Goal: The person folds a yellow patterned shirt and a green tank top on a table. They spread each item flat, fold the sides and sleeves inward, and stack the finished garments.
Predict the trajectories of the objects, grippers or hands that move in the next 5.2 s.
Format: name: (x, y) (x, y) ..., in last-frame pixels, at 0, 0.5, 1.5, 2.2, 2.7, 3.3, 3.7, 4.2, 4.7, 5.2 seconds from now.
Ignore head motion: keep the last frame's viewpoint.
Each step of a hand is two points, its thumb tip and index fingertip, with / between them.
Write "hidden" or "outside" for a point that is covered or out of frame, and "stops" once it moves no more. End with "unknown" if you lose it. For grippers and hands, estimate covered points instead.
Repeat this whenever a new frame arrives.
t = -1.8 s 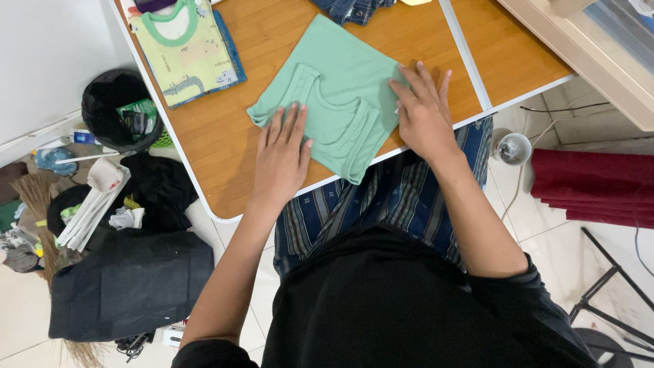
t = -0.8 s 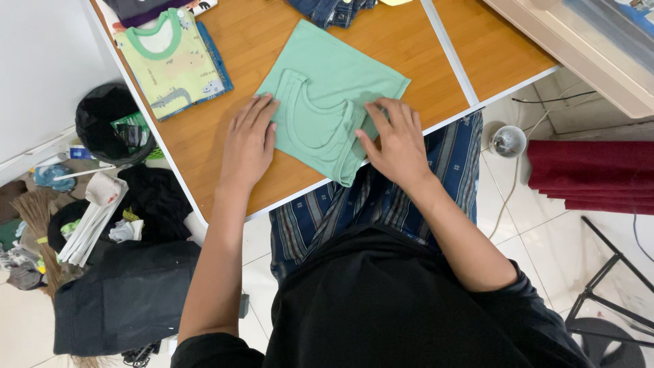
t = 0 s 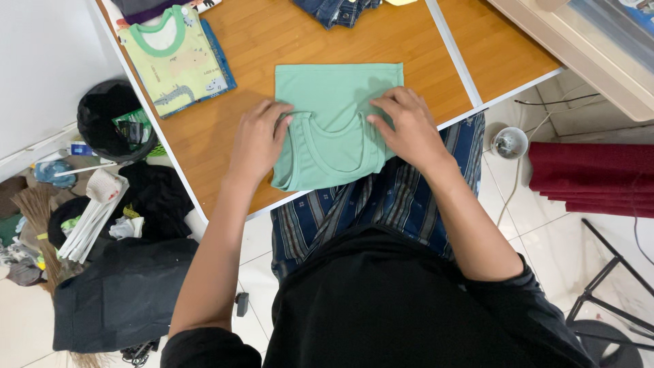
mint green tank top: (335, 125) (334, 125) (335, 112) (333, 106) (338, 107) (332, 112) (330, 113) (330, 112) (331, 101) (322, 104)
left hand: (290, 118)/(290, 110) (301, 122)/(296, 111) (295, 68)/(292, 67) (287, 55)/(282, 47) (278, 146)/(271, 144) (264, 150)/(259, 154) (261, 147)/(255, 147) (313, 160)/(310, 153) (294, 130)/(292, 110) (327, 111)/(298, 80)
right hand: (372, 118)/(373, 103) (369, 126)/(373, 113) (364, 71)/(367, 63) (369, 69)/(373, 56) (383, 158)/(396, 145) (393, 156)/(396, 159) (391, 163)/(392, 163) (405, 115)/(389, 102) (411, 140)/(393, 123) (361, 110)/(349, 90)

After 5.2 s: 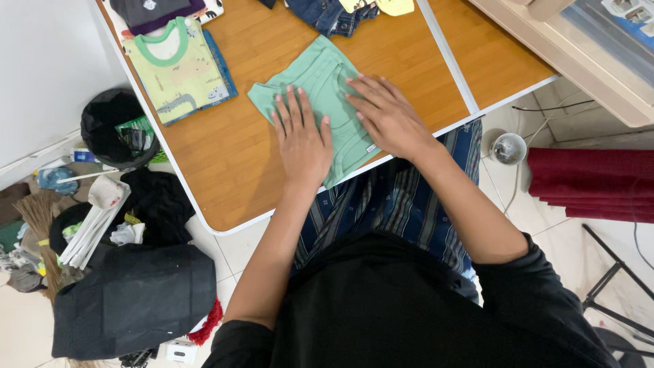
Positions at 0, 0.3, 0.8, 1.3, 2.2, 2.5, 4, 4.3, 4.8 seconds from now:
mint green tank top: (322, 110) (318, 115) (316, 131) (316, 117) (316, 115) (318, 117) (316, 139) (316, 131) (315, 129)
left hand: (327, 117)/(298, 88) (333, 126)/(308, 90) (287, 122)/(269, 85) (292, 100)/(275, 66) (293, 189)/(291, 178) (289, 185)/(287, 176) (275, 149)/(273, 146) (270, 121)/(267, 119) (274, 134)/(275, 123)
right hand: (361, 117)/(349, 97) (352, 136)/(349, 105) (324, 117)/(324, 83) (311, 102)/(314, 62) (305, 186)/(298, 168) (295, 191)/(295, 175) (364, 150)/(352, 125) (353, 115)/(360, 97) (353, 121)/(351, 108)

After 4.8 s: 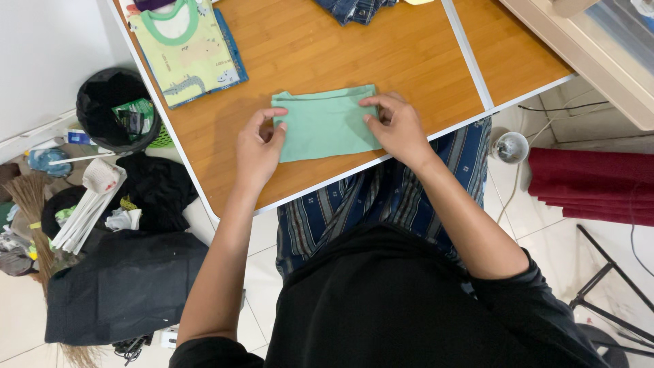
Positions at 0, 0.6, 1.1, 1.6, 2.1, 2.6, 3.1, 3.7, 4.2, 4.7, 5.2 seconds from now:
left hand: (283, 127)/(285, 116) (281, 126)/(281, 106) (294, 134)/(299, 107) (315, 133)/(307, 95) (317, 135)/(306, 101) (323, 128)/(308, 94) (340, 123)/(334, 87) (318, 134)/(308, 96) (311, 133)/(303, 93) (328, 132)/(329, 96) (308, 130)/(303, 94)
right hand: (365, 118)/(364, 105) (365, 114)/(363, 94) (345, 127)/(343, 97) (334, 125)/(340, 86) (298, 129)/(300, 90) (343, 122)/(349, 83) (347, 127)/(348, 87) (291, 133)/(293, 91) (344, 120)/(352, 82) (345, 122)/(350, 84) (308, 129)/(305, 89)

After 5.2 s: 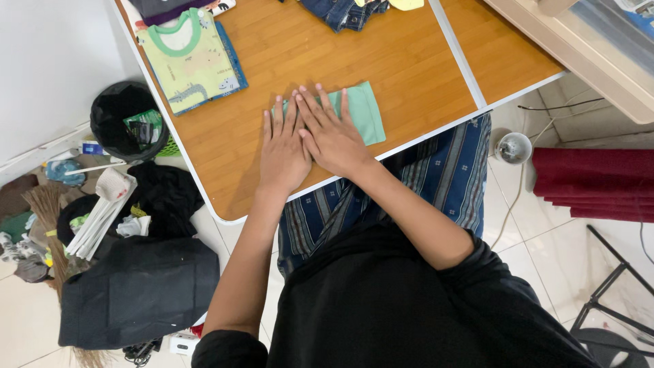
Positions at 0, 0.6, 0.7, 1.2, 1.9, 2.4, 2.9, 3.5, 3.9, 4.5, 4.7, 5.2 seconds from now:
mint green tank top: (329, 121) (333, 122) (333, 128) (332, 143) (334, 146) (328, 141) (261, 114) (182, 66) (185, 69) (181, 70) (188, 68) (191, 69)
left hand: (305, 131)/(299, 96) (308, 134)/(306, 100) (309, 138)/(307, 105) (280, 139)/(275, 123) (291, 143)/(282, 135) (292, 160)/(290, 139) (231, 142)/(215, 110) (155, 104)/(131, 67) (161, 106)/(140, 73) (152, 91)/(137, 67) (188, 81)/(157, 48) (192, 84)/(162, 51)
right hand: (304, 129)/(301, 91) (356, 124)/(359, 89) (356, 128)/(361, 93) (371, 119)/(381, 91) (367, 133)/(379, 99) (369, 138)/(366, 125) (312, 109)/(299, 85) (240, 61)/(222, 35) (236, 61)/(217, 33) (227, 55)/(208, 23) (204, 72)/(195, 30) (207, 83)/(198, 28)

